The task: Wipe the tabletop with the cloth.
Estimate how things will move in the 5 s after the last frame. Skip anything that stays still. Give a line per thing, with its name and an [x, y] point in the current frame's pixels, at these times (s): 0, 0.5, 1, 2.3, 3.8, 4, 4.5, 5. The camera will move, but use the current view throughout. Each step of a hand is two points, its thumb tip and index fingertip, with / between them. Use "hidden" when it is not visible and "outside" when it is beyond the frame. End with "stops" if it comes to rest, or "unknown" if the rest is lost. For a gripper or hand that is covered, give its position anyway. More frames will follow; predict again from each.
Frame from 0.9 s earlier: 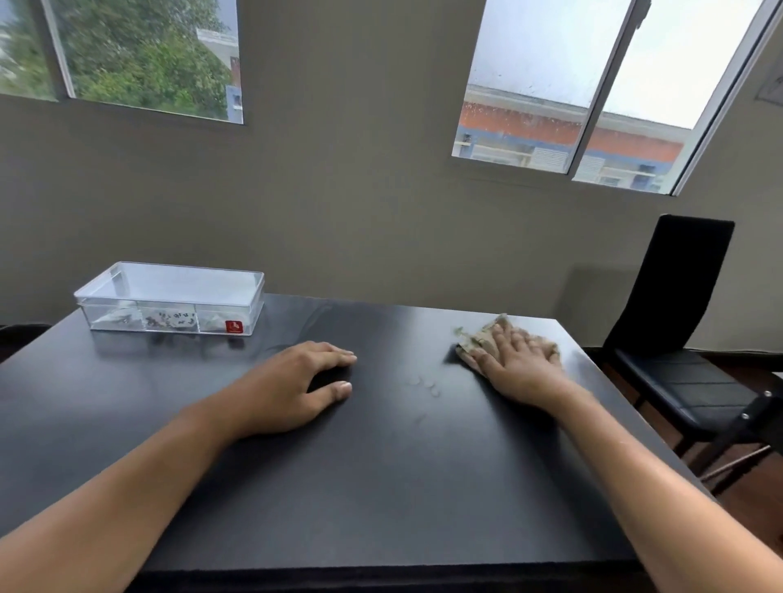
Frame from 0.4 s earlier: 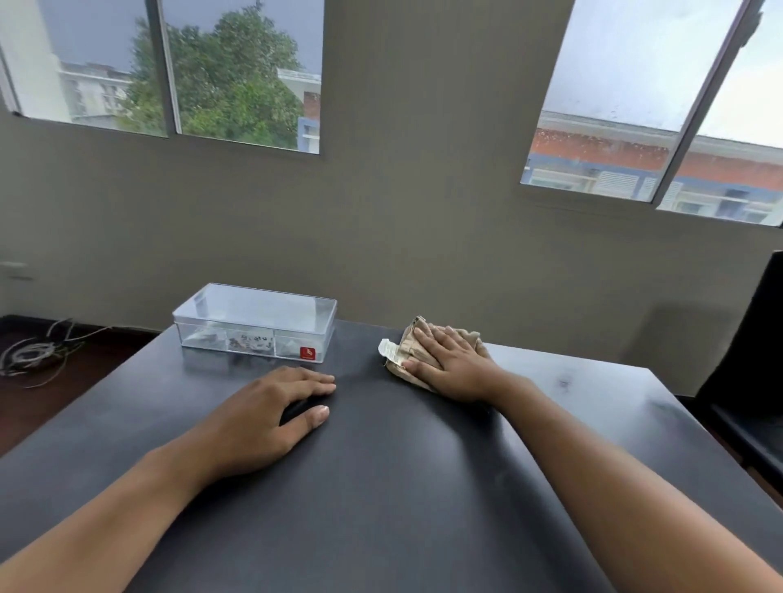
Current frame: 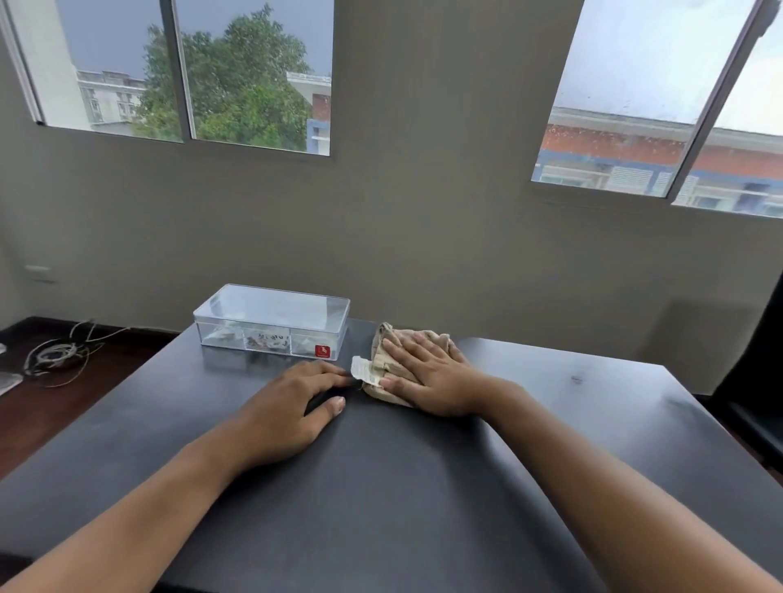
beige cloth with white tag: [410, 364] [404, 430] [359, 438] [306, 524] outside outside outside outside
left hand: [343, 398]/[356, 377] [311, 414]/[330, 397] [236, 430]/[270, 412] [295, 462]/[282, 429] outside/[779, 494] [764, 516]/[765, 493] [754, 528]/[707, 484] [619, 457]/[608, 412]
right hand: [385, 378]/[386, 338] [377, 453]/[381, 384] [325, 449]/[349, 382] [342, 455]/[361, 422] outside outside [780, 513]/[772, 483] [681, 437]/[690, 406]

